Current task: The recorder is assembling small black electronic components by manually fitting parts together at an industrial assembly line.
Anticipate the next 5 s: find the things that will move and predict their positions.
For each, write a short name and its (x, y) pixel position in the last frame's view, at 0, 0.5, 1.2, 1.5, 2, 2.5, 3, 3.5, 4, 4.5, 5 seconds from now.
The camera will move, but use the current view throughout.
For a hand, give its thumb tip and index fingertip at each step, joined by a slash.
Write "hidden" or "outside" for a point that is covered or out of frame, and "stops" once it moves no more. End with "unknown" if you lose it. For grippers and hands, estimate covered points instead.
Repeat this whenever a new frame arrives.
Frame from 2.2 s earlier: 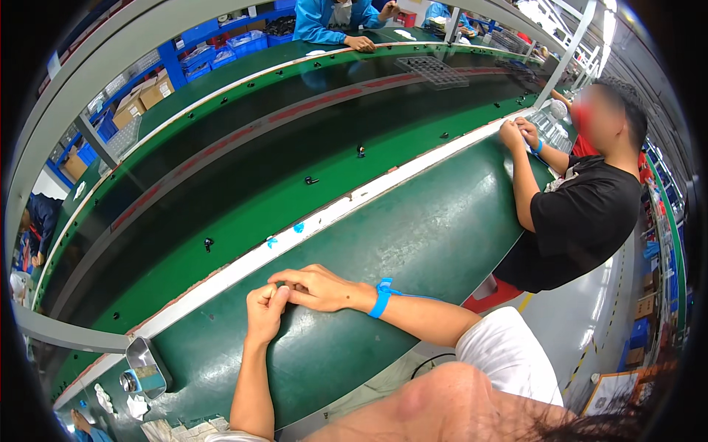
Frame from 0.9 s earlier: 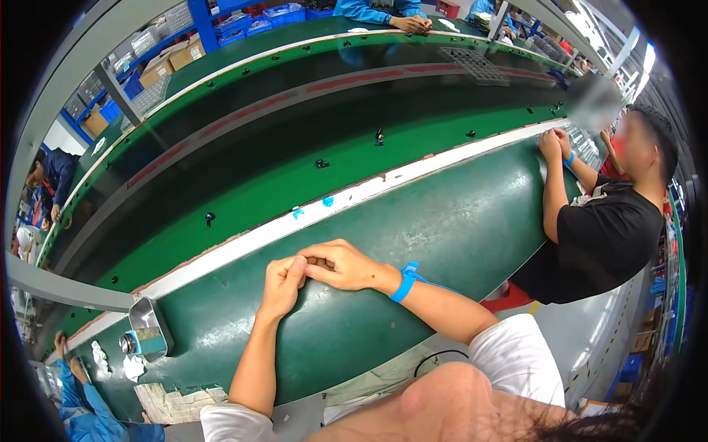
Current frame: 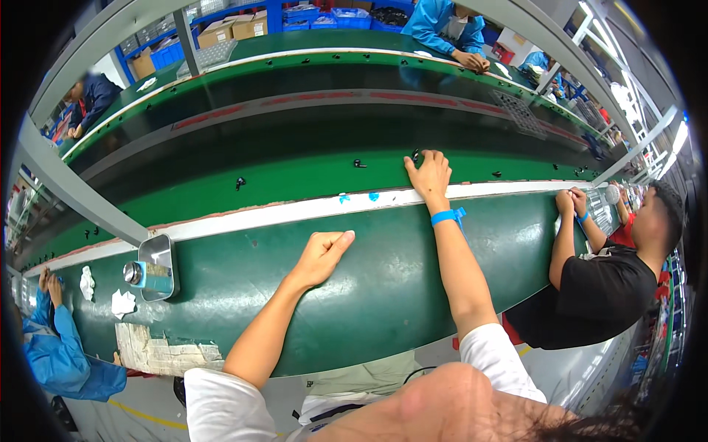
small black earbud: (417, 156) (366, 196) (359, 226) (359, 223) (361, 220) (359, 223) (358, 225) (359, 228) stops
left hand: (350, 234)/(330, 255) (348, 238)/(353, 222) (351, 240)/(356, 227) (340, 234)/(345, 229) (349, 239)/(352, 226) (347, 240)/(350, 229) (350, 246)/(349, 233) (351, 248)/(350, 236) (350, 247)/(348, 235) (351, 249)/(350, 237) (351, 252)/(350, 241)
right hand: (409, 159)/(425, 152) (370, 202)/(369, 195) (364, 235)/(354, 233) (358, 239)/(350, 225) (366, 235)/(360, 221) (363, 241)/(360, 229) (363, 244)/(359, 233) (364, 245)/(360, 235) (365, 246)/(361, 235) (365, 247)/(361, 238) (365, 248)/(363, 241)

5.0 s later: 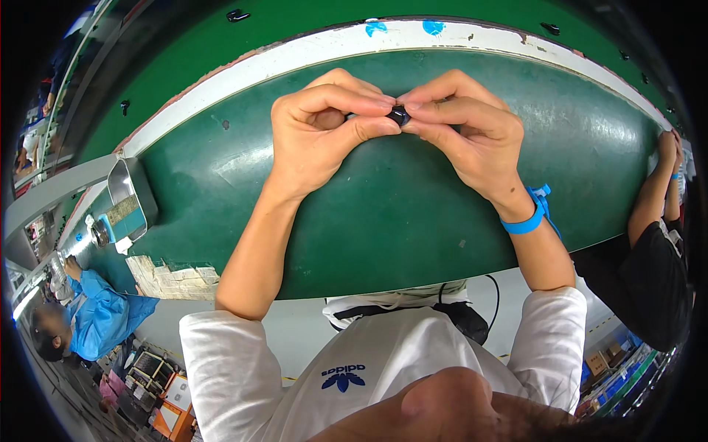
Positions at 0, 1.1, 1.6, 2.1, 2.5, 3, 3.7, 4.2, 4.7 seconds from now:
small black earbud: (398, 115) (393, 90) (390, 98) (394, 107) (391, 106) (394, 106) (392, 95) (392, 102) (394, 104)
left hand: (387, 128)/(384, 109) (372, 93)/(383, 73) (372, 100)/(382, 84) (376, 110)/(382, 97) (378, 114)/(385, 100) (380, 114)/(385, 107) (379, 106)/(376, 88) (378, 112)/(379, 99) (380, 111)/(381, 99)
right hand: (414, 122)/(410, 111) (412, 96)/(398, 72) (408, 104)/(398, 83) (403, 113)/(396, 95) (402, 112)/(394, 93) (401, 117)/(396, 98) (407, 109)/(398, 85) (410, 114)/(400, 93) (411, 113)/(401, 96)

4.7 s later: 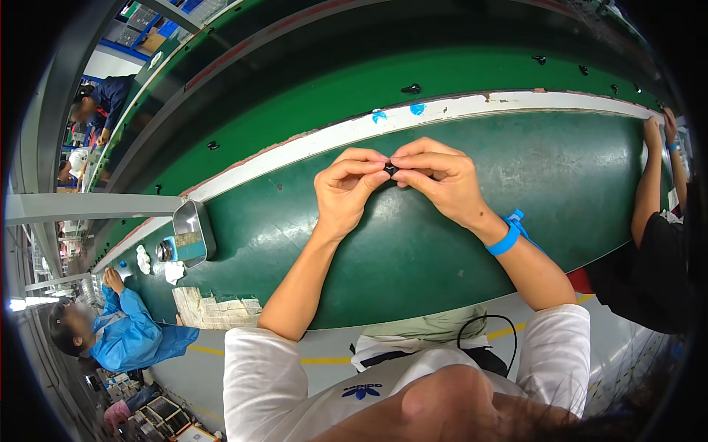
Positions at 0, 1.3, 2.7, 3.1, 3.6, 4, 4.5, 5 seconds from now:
small black earbud: (391, 169) (390, 175) (361, 212) (353, 214) stops
left hand: (383, 175)/(381, 166) (386, 179)/(384, 173) (363, 205)/(364, 192) (373, 217)/(369, 202) (375, 223)/(370, 214) stops
right hand: (402, 173)/(394, 162) (402, 179)/(399, 173) (387, 206)/(376, 191) (390, 213)/(384, 200) (391, 219)/(381, 206) stops

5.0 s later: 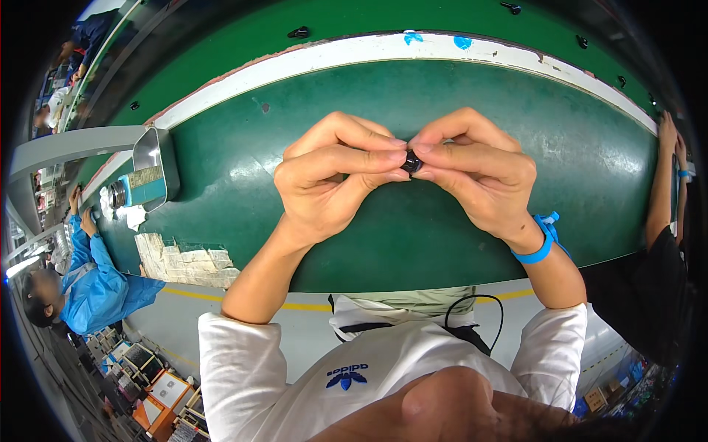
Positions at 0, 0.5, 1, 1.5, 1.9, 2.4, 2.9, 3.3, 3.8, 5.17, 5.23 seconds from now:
small black earbud: (412, 162) (412, 160) (420, 166) (441, 195) (443, 283) (371, 381) (296, 59) (149, 77) stops
small black earbud: (582, 42) (582, 42) (582, 42) (582, 42) (582, 42) (582, 42) (582, 42) (582, 42) (582, 42) (434, 143) (432, 148)
left hand: (401, 172)/(397, 161) (401, 172)/(398, 156) (398, 170)/(398, 157) (384, 137)/(389, 117) (314, 116)/(342, 89) (314, 136)/(335, 106) (308, 71)/(287, 43) (372, 36)/(376, 10) (372, 95)/(379, 66) (409, 140)/(417, 116) (409, 142)/(418, 118)
right hand: (421, 171)/(416, 151) (421, 170)/(417, 152) (420, 170)/(418, 156) (410, 133)/(396, 121) (440, 87)/(421, 87) unknown

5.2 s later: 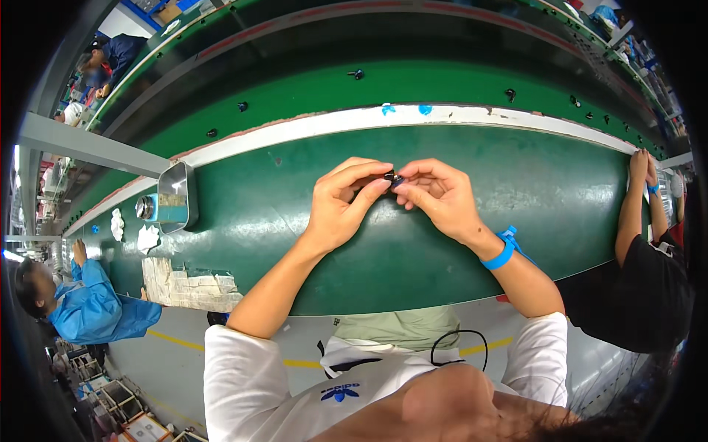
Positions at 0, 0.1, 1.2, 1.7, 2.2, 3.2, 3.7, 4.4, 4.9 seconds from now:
small black earbud: (393, 178) (391, 181) (395, 196) (399, 205) (389, 187) (393, 193) (394, 193) (395, 198) (397, 205)
left hand: (382, 185)/(387, 168) (382, 187)/(387, 169) (385, 199)/(392, 184) (386, 209)/(395, 198) (375, 192)/(378, 177) (383, 202)/(385, 186) (384, 201)/(384, 184) (385, 203)/(387, 188) (387, 212)/(390, 198)
right hand: (401, 192)/(399, 172) (402, 193)/(398, 176) (407, 199)/(403, 189) (406, 210)/(404, 188) (408, 196)/(402, 175) (403, 204)/(403, 186) (405, 203)/(404, 185) (403, 205)/(405, 186) (403, 213)/(403, 196)

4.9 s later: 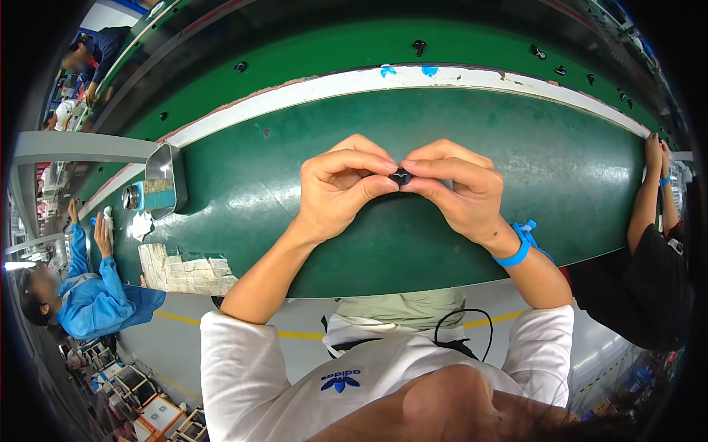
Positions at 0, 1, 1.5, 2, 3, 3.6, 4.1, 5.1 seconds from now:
small black earbud: (400, 176) (385, 174) (390, 179) (400, 170) (264, 71) stops
small black earbud: (538, 51) (538, 51) (538, 51) (538, 51) (538, 51) (422, 91) (416, 190) (438, 210)
left hand: (389, 185)/(391, 168) (394, 191)/(393, 180) (394, 193)/(396, 185) (392, 175)/(396, 164) (345, 117)/(339, 91) (369, 139)/(376, 112) (390, 164)/(394, 140) (395, 193)/(403, 181)
right hand: (407, 187)/(407, 167) (410, 192)/(409, 177) (410, 193)/(409, 179) (407, 179)/(405, 162) (443, 92)/(444, 83) (425, 87)/(423, 71) (412, 170)/(410, 147) (414, 189)/(418, 174)

